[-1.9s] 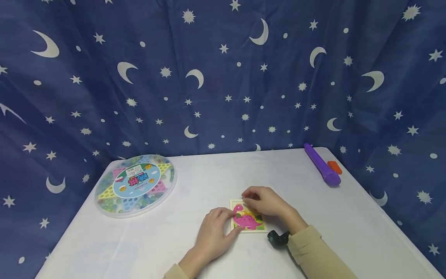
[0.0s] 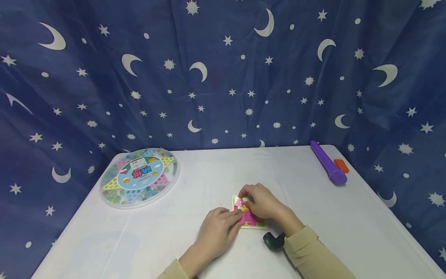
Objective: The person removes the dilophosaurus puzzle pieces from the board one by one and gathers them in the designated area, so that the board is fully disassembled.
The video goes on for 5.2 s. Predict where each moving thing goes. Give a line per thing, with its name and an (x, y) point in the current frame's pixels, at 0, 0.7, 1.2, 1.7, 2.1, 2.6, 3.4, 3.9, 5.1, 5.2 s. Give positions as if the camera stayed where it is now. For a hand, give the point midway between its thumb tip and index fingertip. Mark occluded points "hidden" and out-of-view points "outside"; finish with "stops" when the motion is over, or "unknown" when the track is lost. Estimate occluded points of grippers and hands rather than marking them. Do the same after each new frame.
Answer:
puzzle piece with pink dinosaur head: (239, 202) (239, 202) (240, 201) (243, 200) (240, 201) (242, 199) (244, 199) (244, 198) (252, 188) (258, 184)
right hand: (241, 201) (240, 200) (239, 199) (241, 200) (240, 200) (238, 203) (241, 199) (241, 199) (249, 188) (255, 184)

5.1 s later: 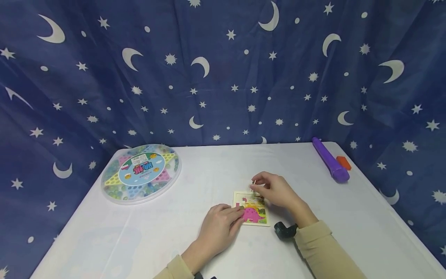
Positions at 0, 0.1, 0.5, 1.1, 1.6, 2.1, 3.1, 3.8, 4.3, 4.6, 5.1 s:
puzzle piece with pink dinosaur head: (254, 184) (260, 181) (279, 180) (277, 183) (279, 186) stops
right hand: (251, 185) (257, 181) (276, 178) (274, 184) (277, 179) (282, 175) (254, 188) (249, 197) stops

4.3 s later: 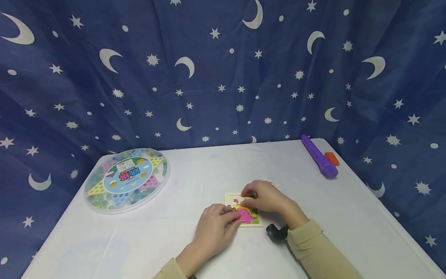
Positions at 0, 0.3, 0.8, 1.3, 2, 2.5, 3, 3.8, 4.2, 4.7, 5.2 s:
pale puzzle piece with pink snout: (239, 200) (239, 201) (239, 200) (239, 199) (240, 199) (240, 199) (241, 196) (276, 182) (280, 184) stops
right hand: (241, 201) (242, 201) (243, 200) (241, 199) (242, 200) (242, 199) (244, 197) (276, 179) (283, 179) stops

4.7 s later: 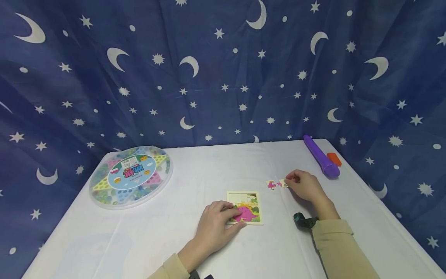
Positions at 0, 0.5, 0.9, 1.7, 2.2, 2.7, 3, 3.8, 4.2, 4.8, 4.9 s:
puzzle piece with green foliage: (252, 197) (252, 197) (252, 197) (252, 197) (252, 197) (253, 197) (252, 197) (255, 195) (258, 190) (266, 183) (269, 182)
right hand: (286, 180) (286, 180) (275, 179) (252, 198) (252, 198) (252, 198) (252, 198) (253, 198) (254, 193) (262, 185) (265, 183)

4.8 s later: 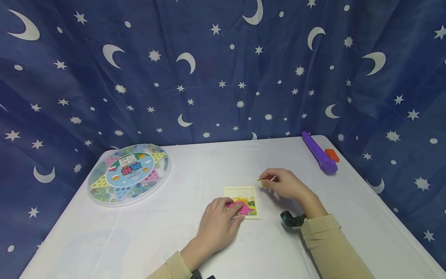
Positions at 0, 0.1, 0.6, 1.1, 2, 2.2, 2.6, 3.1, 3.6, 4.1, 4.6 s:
puzzle piece with green foliage: (264, 179) (267, 178) (278, 176) (288, 177) (297, 179) stops
left hand: (243, 210) (242, 210) (240, 209) (240, 210) (240, 212) (240, 213) (242, 215) (241, 218) (244, 222) stops
right hand: (260, 182) (263, 179) (275, 175) (288, 173) (297, 178) (298, 178) (299, 179) (298, 179) (285, 173) (262, 180) (250, 187)

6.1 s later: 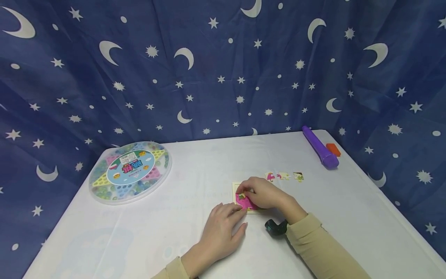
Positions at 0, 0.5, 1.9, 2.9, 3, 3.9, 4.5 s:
puzzle piece with pink dinosaur neck: (240, 198) (239, 197) (241, 196) (261, 185) (264, 188) (273, 190) hidden
right hand: (241, 194) (241, 194) (243, 197) (262, 184) (266, 184) (274, 186) (256, 196)

